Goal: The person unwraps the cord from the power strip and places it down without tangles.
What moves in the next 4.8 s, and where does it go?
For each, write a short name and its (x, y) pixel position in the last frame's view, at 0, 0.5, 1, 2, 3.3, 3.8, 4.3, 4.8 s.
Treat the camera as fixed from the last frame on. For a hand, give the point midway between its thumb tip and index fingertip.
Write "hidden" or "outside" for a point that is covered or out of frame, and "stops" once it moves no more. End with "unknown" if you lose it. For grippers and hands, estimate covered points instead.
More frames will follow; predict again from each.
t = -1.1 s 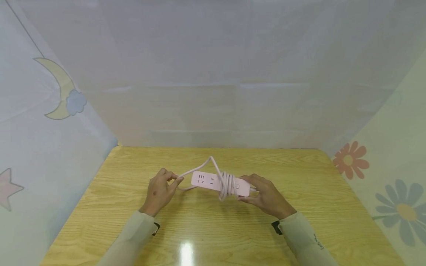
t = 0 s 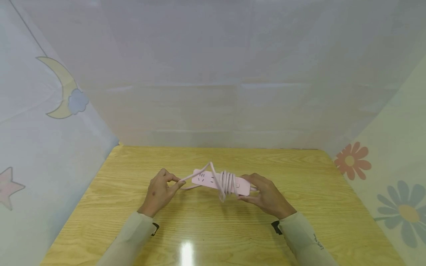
left hand: (186, 184) (188, 188) (190, 190) (195, 196) (196, 202) (196, 205) stops

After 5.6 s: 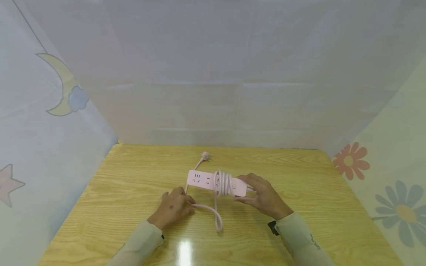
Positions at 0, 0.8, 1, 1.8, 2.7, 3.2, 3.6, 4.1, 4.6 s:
left hand: (198, 209) (202, 214) (202, 214) (196, 204) (193, 192) (194, 188) (193, 185) (193, 178) (195, 175)

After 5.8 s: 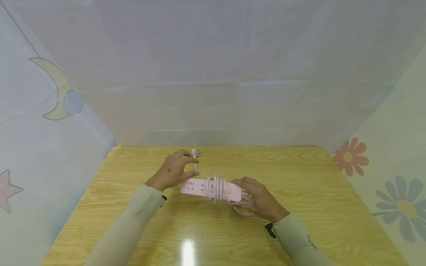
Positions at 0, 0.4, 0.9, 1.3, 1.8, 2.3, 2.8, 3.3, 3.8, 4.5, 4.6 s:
left hand: (203, 170) (207, 172) (212, 179) (213, 181) (213, 184) (213, 182) (213, 182) (217, 181) (218, 184) (216, 181) (215, 181)

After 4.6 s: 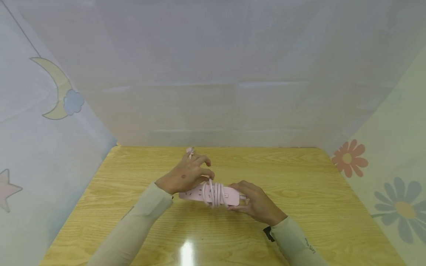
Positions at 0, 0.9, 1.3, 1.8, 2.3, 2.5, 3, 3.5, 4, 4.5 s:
pink power strip with cord: (210, 194) (212, 192) (214, 190) (215, 189) (215, 188) (215, 188) (216, 186) (217, 183) stops
left hand: (215, 181) (208, 181) (207, 182) (205, 185) (203, 188) (202, 187) (201, 188) (199, 190) (197, 195) (198, 200)
right hand: (232, 201) (233, 200) (236, 198) (237, 197) (236, 197) (237, 196) (238, 194) (238, 192) stops

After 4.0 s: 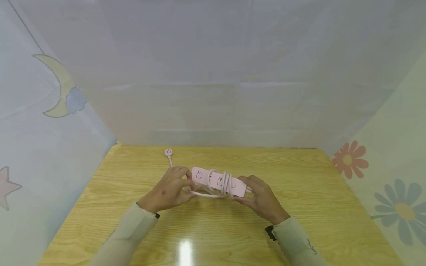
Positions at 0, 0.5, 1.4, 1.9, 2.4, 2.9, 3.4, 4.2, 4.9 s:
left hand: (197, 196) (198, 200) (196, 202) (197, 201) (198, 198) (197, 193) (197, 189) (196, 183) (196, 178)

